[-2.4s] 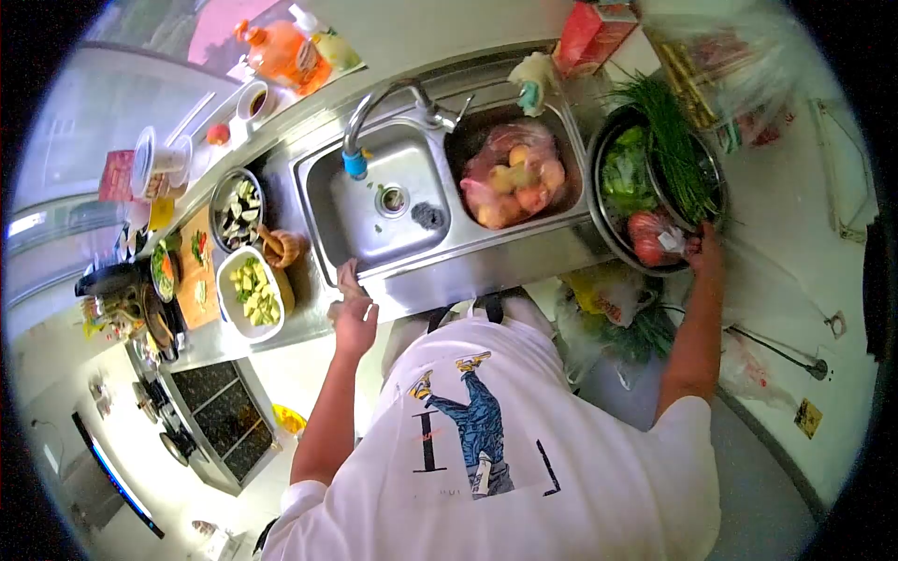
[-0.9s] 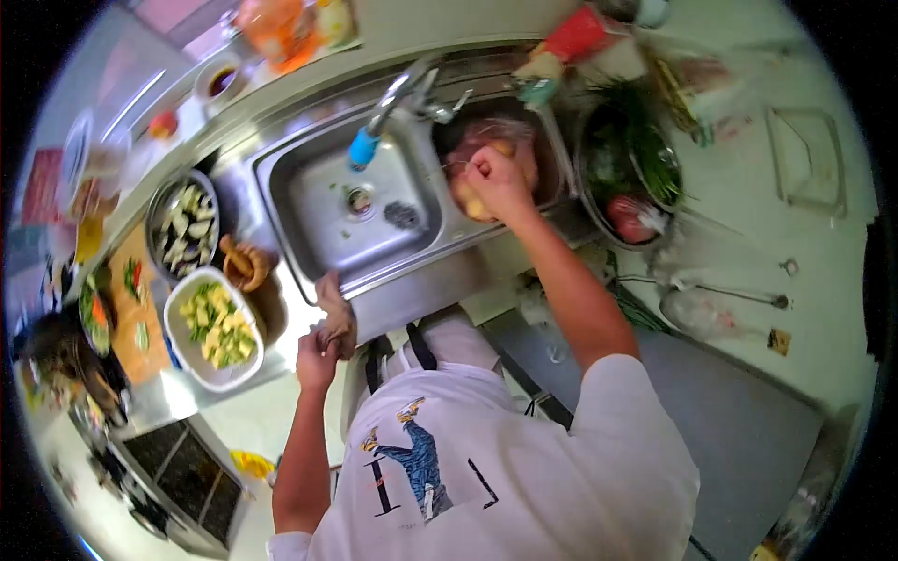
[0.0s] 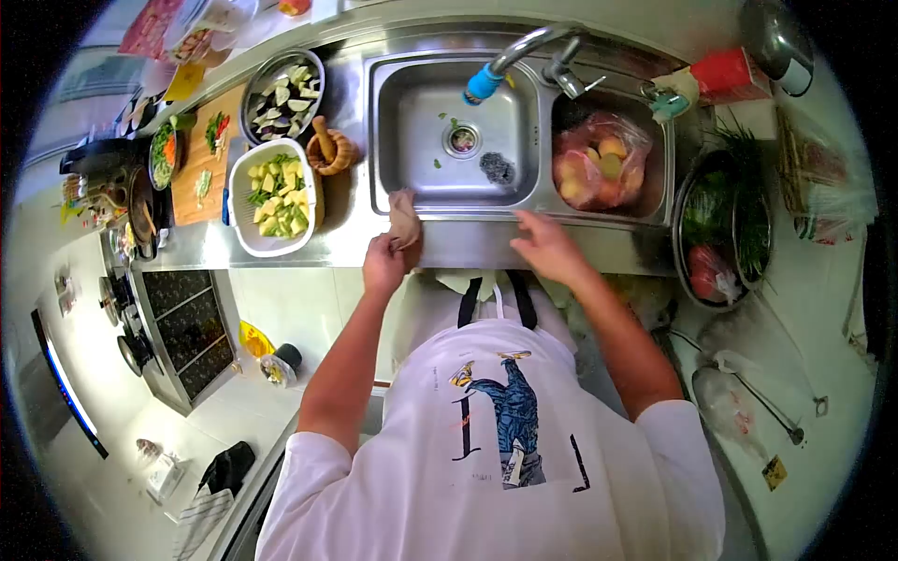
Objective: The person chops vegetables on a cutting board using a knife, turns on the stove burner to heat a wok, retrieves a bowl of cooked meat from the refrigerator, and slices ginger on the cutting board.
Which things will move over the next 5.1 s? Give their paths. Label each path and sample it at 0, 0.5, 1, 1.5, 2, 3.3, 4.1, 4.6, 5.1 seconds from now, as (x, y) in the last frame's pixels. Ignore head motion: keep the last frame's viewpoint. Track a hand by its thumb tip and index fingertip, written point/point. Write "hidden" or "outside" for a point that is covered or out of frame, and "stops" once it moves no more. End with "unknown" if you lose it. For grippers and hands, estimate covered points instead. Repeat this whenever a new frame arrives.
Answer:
brown dishcloth: (404, 227) (410, 247) (424, 228) (430, 228) (405, 240) hidden hidden hidden (411, 239)
crumpled white tissue: hidden (161, 239) (161, 239) (161, 239) (161, 239) hidden (161, 238) (170, 264) (192, 241)
left hand: (396, 248)/(394, 237) (357, 282)/(358, 266) (302, 385)/(309, 389) (295, 368)/(302, 369) (250, 342)/(255, 343) (196, 347)/(202, 347) (171, 322)/(175, 323) (163, 320)/(166, 321) (161, 312)/(165, 312)
right hand: (516, 245)/(517, 211) (405, 246)/(408, 229) (413, 229)/(424, 204) (415, 217)/(418, 208) (373, 245)/(382, 218) (169, 225)/(172, 222) (153, 253)/(150, 246) (161, 270)/(160, 263) (180, 247)/(182, 241)

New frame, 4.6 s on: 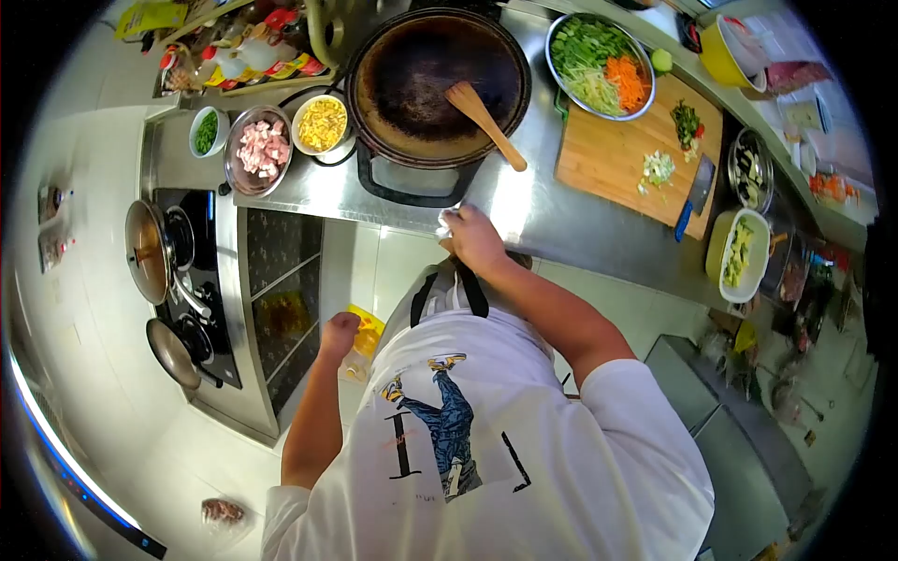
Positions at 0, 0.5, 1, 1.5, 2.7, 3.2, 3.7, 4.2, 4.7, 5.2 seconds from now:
crumpled white tissue: (446, 223) (557, 213) (645, 228) (635, 218) (608, 222) (679, 242) (700, 244) (673, 236) (628, 211) (535, 201)
left hand: (357, 317)/(358, 318) (353, 300)/(354, 300) (358, 293)/(360, 296) (401, 284)/(397, 284) (380, 292)/(380, 294) (378, 285)/(378, 287) (409, 286)/(407, 287) (427, 277)/(423, 277) (369, 286)/(369, 287) (373, 294)/(374, 295)
right hand: (450, 231)/(446, 216) (561, 218)/(565, 210) (646, 231)/(648, 227) (637, 222)/(640, 218) (613, 227)/(614, 222) (677, 243)/(678, 242) (699, 244)/(702, 243) (669, 236)/(669, 235) (622, 213)/(620, 215) (538, 197)/(532, 197)

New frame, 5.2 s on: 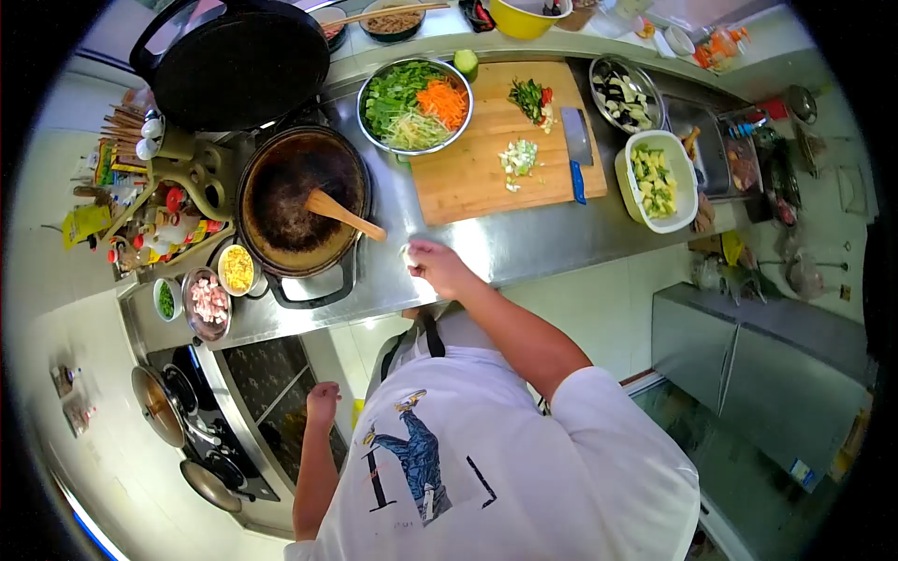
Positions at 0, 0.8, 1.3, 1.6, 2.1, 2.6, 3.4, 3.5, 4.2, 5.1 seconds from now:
crumpled white tissue: (408, 257) (539, 238) (491, 263) (466, 276) (431, 295) (404, 306) (410, 217) stops
glass wok lid with black handle: (157, 407) (157, 407) (157, 407) (157, 407) (157, 407) (157, 407) (157, 407) (157, 407) (157, 407) (136, 393)
left hand: (333, 386)/(337, 387) (557, 241)/(547, 201) (441, 266)/(442, 258) (417, 293)/(424, 293) (438, 303)/(434, 291) (410, 301)/(408, 300) (401, 343)/(402, 339) (386, 393)/(389, 390) (269, 487)/(271, 481) (182, 450)/(184, 445)
right hand: (410, 252)/(407, 254) (525, 224)/(513, 215) (525, 247)/(510, 255) (509, 273)/(504, 279) (483, 289)/(477, 293) (458, 294)/(456, 295) (474, 274)/(476, 277) (415, 294)/(418, 296) (219, 438)/(222, 433) (127, 408)/(120, 396)

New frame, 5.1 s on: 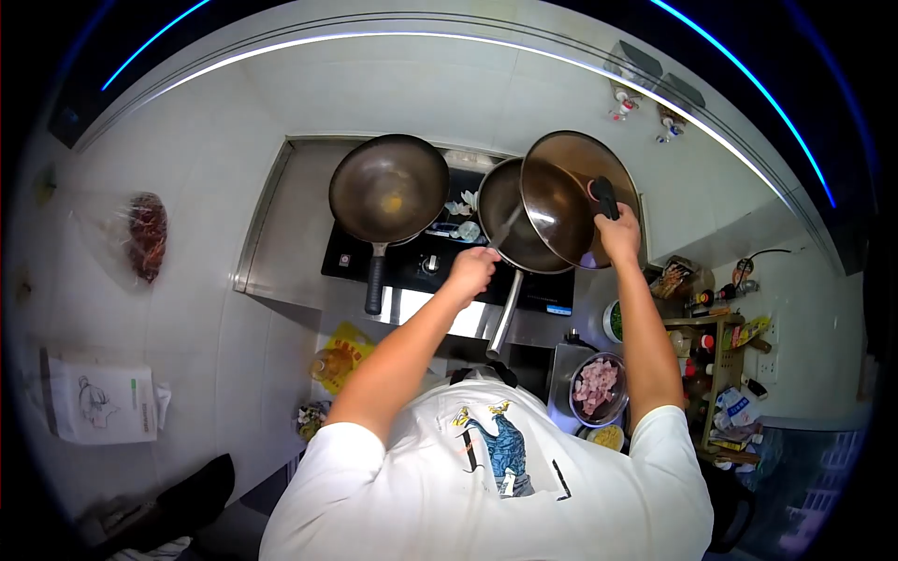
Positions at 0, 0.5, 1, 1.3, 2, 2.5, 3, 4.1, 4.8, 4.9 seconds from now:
glass wok lid with black handle: (579, 199) (539, 215) stops
metal spatula: (507, 227) (376, 185) (379, 211) (370, 226) stops
left hand: (494, 250)/(498, 259) (355, 241)/(354, 235) (361, 265)/(354, 245) (360, 274)/(346, 276) (377, 275)/(376, 289) (331, 301)/(334, 317) (350, 386)/(342, 395) (360, 377)/(358, 388) (308, 477)/(312, 482) (318, 472)/(322, 476)
right hand: (600, 216)/(611, 208) (553, 225)/(570, 215) (543, 221)/(562, 216) (563, 221)/(583, 207) (442, 323)/(450, 315) (624, 301)/(619, 301) (698, 285)/(694, 296) (596, 260)/(590, 264) (439, 259)/(455, 257) (438, 261)/(451, 268)

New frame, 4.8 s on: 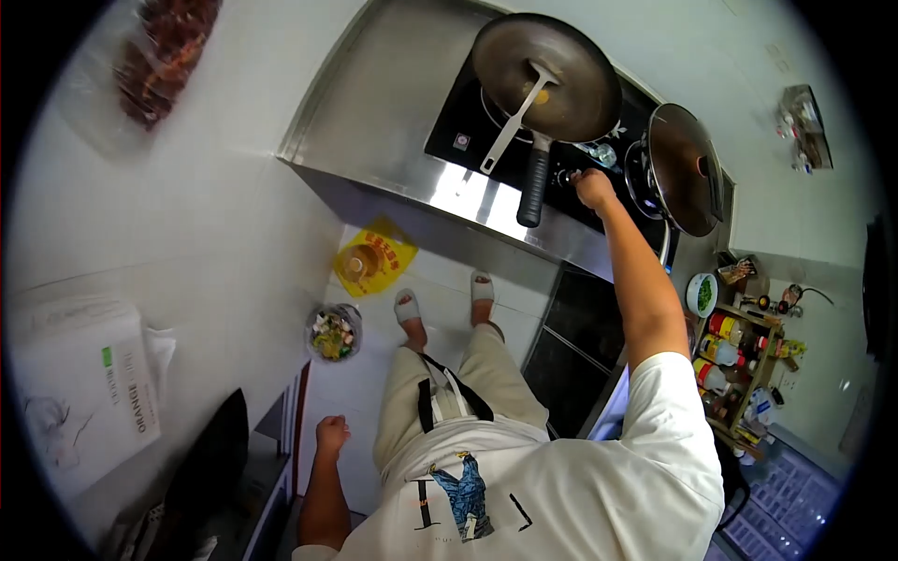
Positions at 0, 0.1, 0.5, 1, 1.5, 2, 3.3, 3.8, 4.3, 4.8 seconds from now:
metal spatula: (516, 118) (516, 118) (516, 118) (516, 118) (516, 118) (516, 118) (516, 118) (516, 118) (512, 132) (554, 107)
left hand: (342, 415)/(344, 420) (355, 408)/(358, 414) (395, 364)/(398, 366) (394, 372)/(398, 376) (406, 363)/(408, 366) (405, 365)/(409, 370) (403, 366)/(406, 372) (411, 371)/(415, 377) stops
right hand: (567, 173)/(581, 176) (569, 175)/(578, 188) (570, 180)/(579, 182) (576, 187)/(579, 184) (570, 185)/(571, 176) (589, 188)/(582, 181) (573, 183)/(582, 177) (589, 139)/(590, 140) (473, 187)/(485, 142) (561, 167)/(561, 143)

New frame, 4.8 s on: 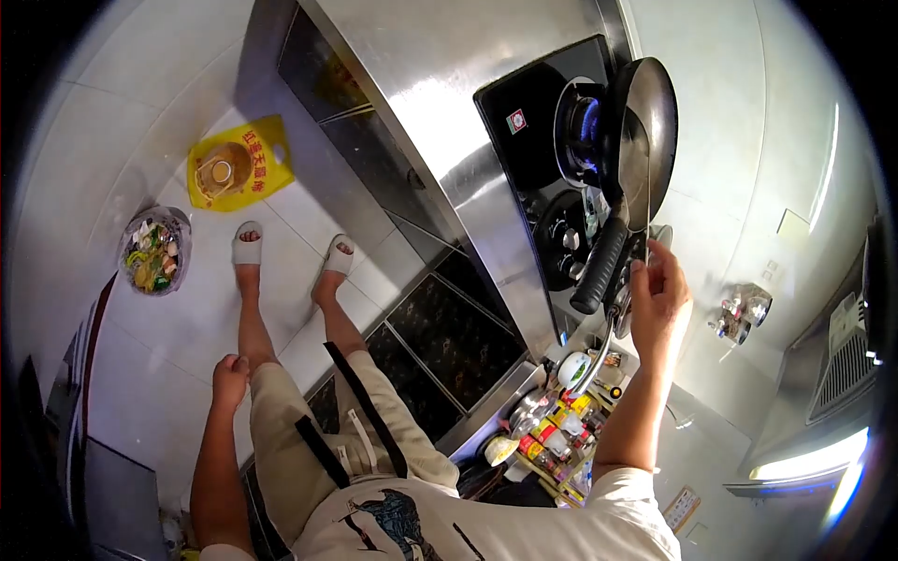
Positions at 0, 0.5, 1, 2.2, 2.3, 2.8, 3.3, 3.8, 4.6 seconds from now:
metal spatula: (647, 189) (633, 171) stops
left hand: (243, 357)/(245, 367) (238, 358)/(241, 363) (236, 362)/(240, 369) (235, 360)/(238, 364) (235, 360)/(237, 364) (236, 360)/(239, 366) (236, 361)/(238, 367) (237, 361)/(240, 366) (220, 369)/(226, 374)
right hand: (638, 266)/(652, 244) (616, 264)/(610, 260) (577, 226)/(581, 242) (571, 228)/(577, 237) (572, 227)/(577, 237) (566, 229)/(574, 237) (567, 226)/(571, 239) (567, 224)/(570, 238) (575, 241)/(580, 248)

